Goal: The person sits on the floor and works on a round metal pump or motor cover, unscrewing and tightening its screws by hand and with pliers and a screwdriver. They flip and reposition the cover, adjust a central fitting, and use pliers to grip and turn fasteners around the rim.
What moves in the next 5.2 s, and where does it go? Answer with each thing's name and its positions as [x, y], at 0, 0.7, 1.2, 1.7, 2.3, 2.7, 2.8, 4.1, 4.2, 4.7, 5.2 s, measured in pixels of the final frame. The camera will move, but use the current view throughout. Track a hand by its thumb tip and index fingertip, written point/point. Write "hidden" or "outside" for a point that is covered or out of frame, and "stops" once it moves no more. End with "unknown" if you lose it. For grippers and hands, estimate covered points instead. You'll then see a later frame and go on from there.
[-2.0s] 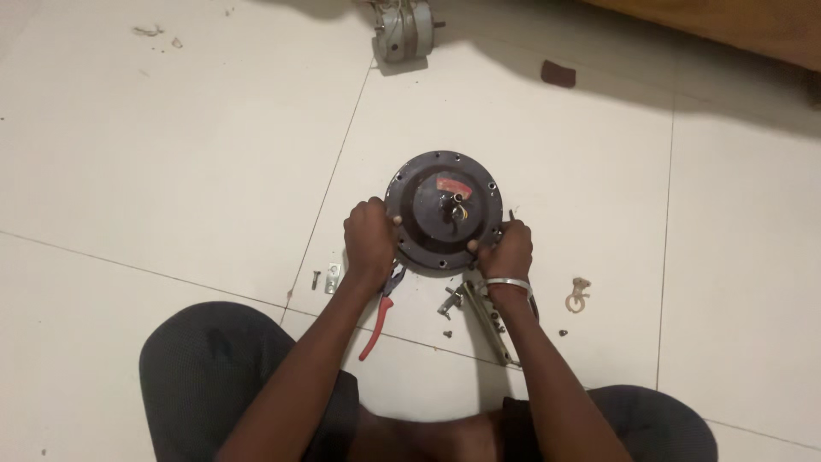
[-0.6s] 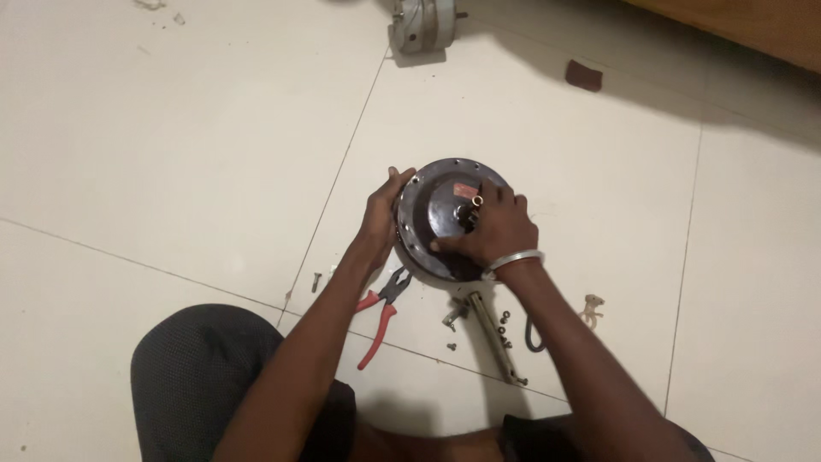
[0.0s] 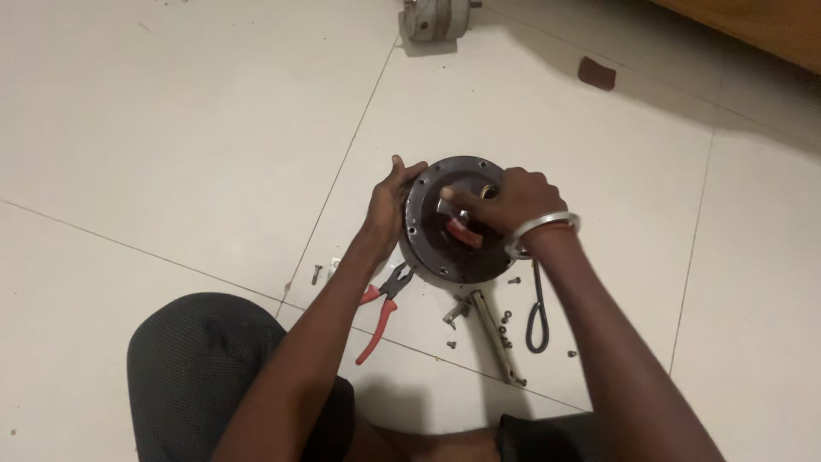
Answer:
round dark metal motor housing: [463, 219] [450, 222] [453, 225] [494, 248] [516, 279] [515, 301] [506, 302] [481, 262] [482, 265] [489, 259] [491, 194]
left hand: [394, 156]/[428, 166] [375, 155]/[416, 166] [385, 167]/[419, 167] [467, 253]/[489, 206] [503, 306]/[504, 251] [493, 296]/[459, 245] [478, 267]/[436, 240] [499, 321]/[486, 218] [502, 320]/[491, 213] [513, 283]/[507, 200] [489, 183]/[496, 148]
right hand: [444, 204]/[497, 219] [440, 213]/[487, 191] [441, 258]/[479, 180] [454, 292]/[542, 232] [549, 277]/[531, 262] [564, 329]/[533, 286] [564, 338]/[532, 290] [531, 284]/[510, 230] [526, 280]/[518, 229] [459, 309]/[527, 268] [472, 222]/[510, 169]

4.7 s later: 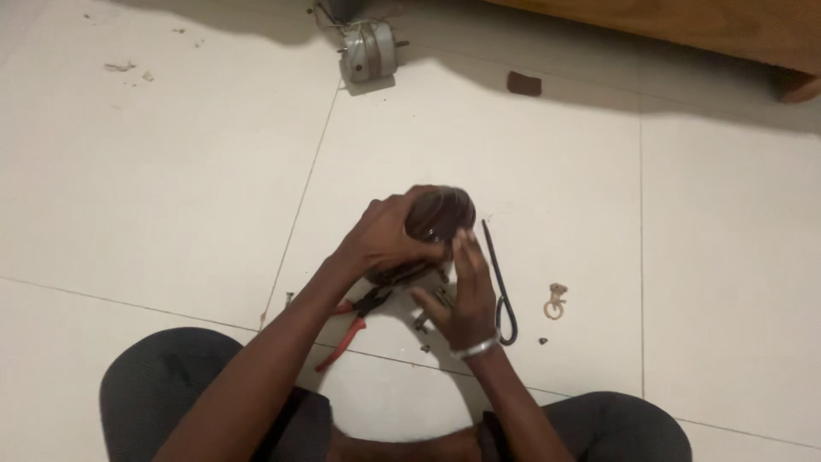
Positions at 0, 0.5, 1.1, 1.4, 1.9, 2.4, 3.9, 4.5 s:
round dark metal motor housing: [423, 235] [413, 180] [389, 173] [383, 174] [359, 202] [398, 237] [394, 226] [390, 224]
left hand: [448, 253]/[439, 188] [413, 173]/[417, 146] [388, 135]/[401, 127] [385, 135]/[399, 129] [301, 171]/[322, 164] [360, 202]/[364, 185] outside outside/[78, 441]
right hand: [411, 285]/[455, 237] [410, 210]/[426, 158] [383, 217]/[404, 137] [384, 218]/[407, 136] [396, 173]/[400, 179] [416, 200]/[434, 217] [425, 358]/[435, 344] [389, 203]/[417, 192]

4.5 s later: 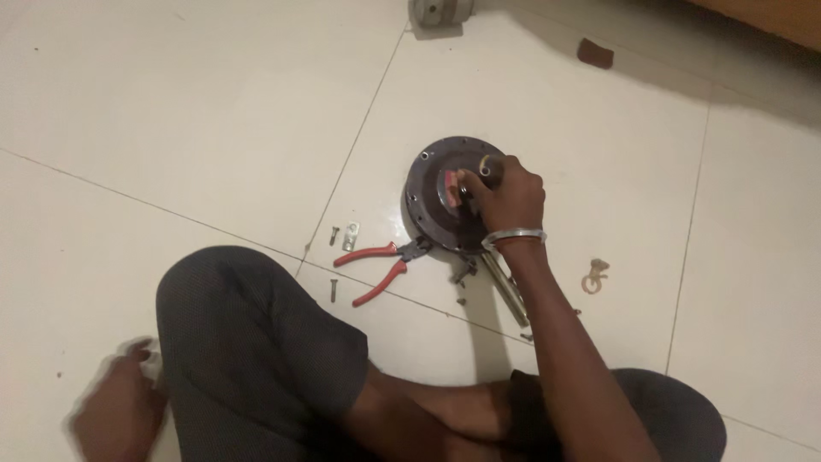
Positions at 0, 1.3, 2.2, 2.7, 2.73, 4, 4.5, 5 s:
round dark metal motor housing: [459, 195] [467, 196] [470, 196] [472, 203] [472, 204] [476, 204] [475, 204] [487, 201]
left hand: [154, 389]/[141, 355] [420, 193]/[417, 213] [399, 167]/[422, 177] [406, 154]/[428, 169] [407, 154]/[429, 169] [405, 153]/[426, 171] [407, 150]/[429, 168] [417, 149]/[437, 167]
right hand: [464, 175]/[492, 168] [449, 222]/[494, 164] [454, 224]/[497, 165] [474, 222]/[473, 164] [470, 223]/[481, 171] [497, 226]/[518, 147] [480, 238]/[505, 158] [471, 238]/[521, 183]

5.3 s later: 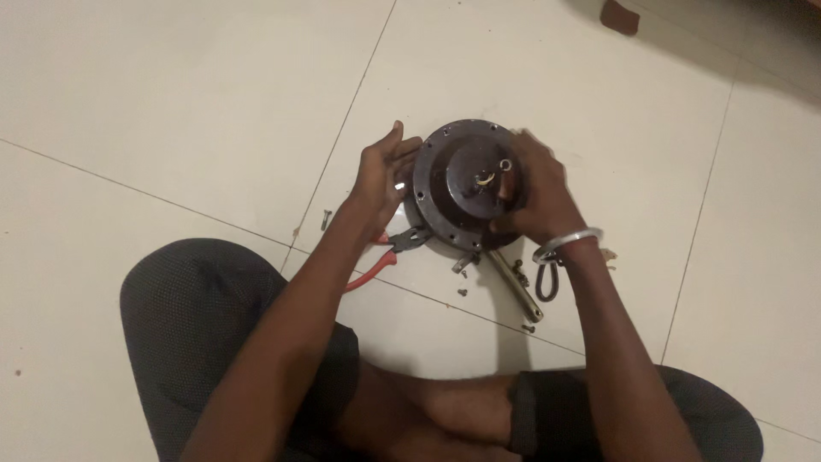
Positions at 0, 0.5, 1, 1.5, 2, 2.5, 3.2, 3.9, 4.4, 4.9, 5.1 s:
round dark metal motor housing: [472, 186] [487, 193] [491, 183] [497, 179] [490, 181] [481, 188] [481, 189] [481, 192] [479, 193] [485, 185] [488, 182]
left hand: [399, 129]/[420, 148] [450, 172]/[430, 166] [476, 177]/[439, 159] [484, 190]/[448, 151] [480, 189]/[455, 156] [465, 131]/[433, 160] [465, 132]/[438, 153] [462, 129]/[435, 162] [466, 133]/[453, 140] [434, 124]/[423, 163] [430, 147]/[445, 168]
right hand: [498, 227]/[509, 143] [503, 212]/[525, 220] [508, 206]/[537, 220] [505, 207]/[538, 218] [533, 180]/[533, 205] [553, 163]/[535, 184] [548, 163]/[539, 186] [547, 169]/[538, 187] [549, 166]/[538, 185] [515, 155]/[548, 160] [455, 200]/[519, 134]

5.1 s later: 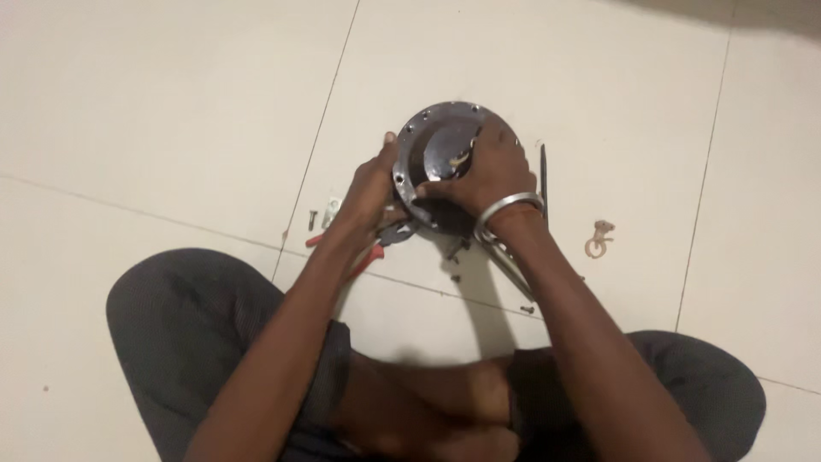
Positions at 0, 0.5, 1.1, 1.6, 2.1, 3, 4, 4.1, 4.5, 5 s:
round dark metal motor housing: [458, 168] [462, 170] [463, 169] [457, 168] [455, 167] [454, 173] [434, 176] [436, 175] [438, 174] [430, 171]
red-handled pliers: [372, 245] [372, 245] [372, 245] [372, 245] [372, 245] [372, 245] [372, 245] [372, 245] [387, 247] [398, 264]
brass-coloured metal tube: [508, 271] [508, 271] [508, 271] [489, 268] [492, 270] [490, 270] [475, 274] stops
left hand: [386, 136]/[413, 158] [380, 120]/[403, 139] [404, 130]/[415, 144] [462, 235]/[423, 134] [458, 231]/[420, 136] [460, 190]/[448, 133] [435, 170]/[456, 149] [436, 170]/[453, 141] [442, 166]/[459, 136] [449, 165]/[447, 131]
right hand: [421, 192]/[486, 108] [471, 208]/[485, 102] [502, 191]/[550, 116] [488, 266]/[497, 242] [486, 269]/[497, 259] [483, 269]/[494, 259] [494, 246]/[521, 236] [427, 261]/[436, 252] [343, 251]/[362, 248] [390, 279]/[397, 274]

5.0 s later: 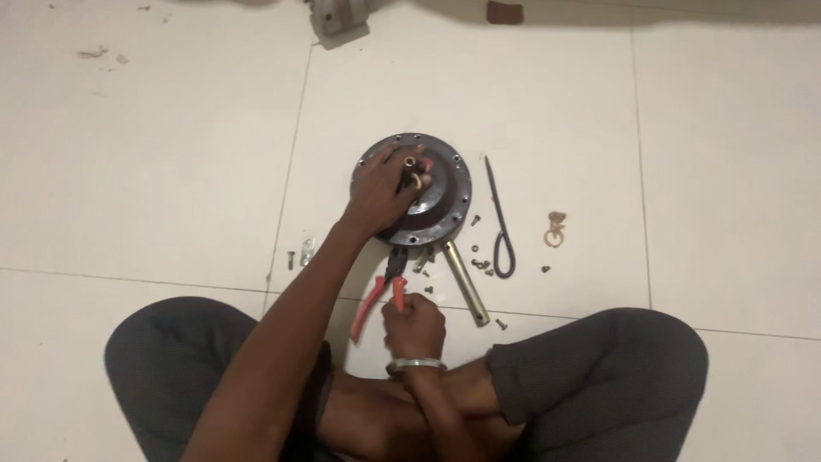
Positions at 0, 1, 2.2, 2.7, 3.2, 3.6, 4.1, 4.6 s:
red-handled pliers: [389, 285] [443, 293] [453, 287] [458, 272] [463, 280] [464, 276] [470, 270] [479, 254]
right hand: [390, 308]/[398, 303] [441, 333]/[424, 306] [447, 323]/[439, 317] [461, 316]/[454, 319] [469, 308]/[465, 307] [466, 300]/[478, 302] [474, 306]/[477, 306] [486, 280]/[496, 288]

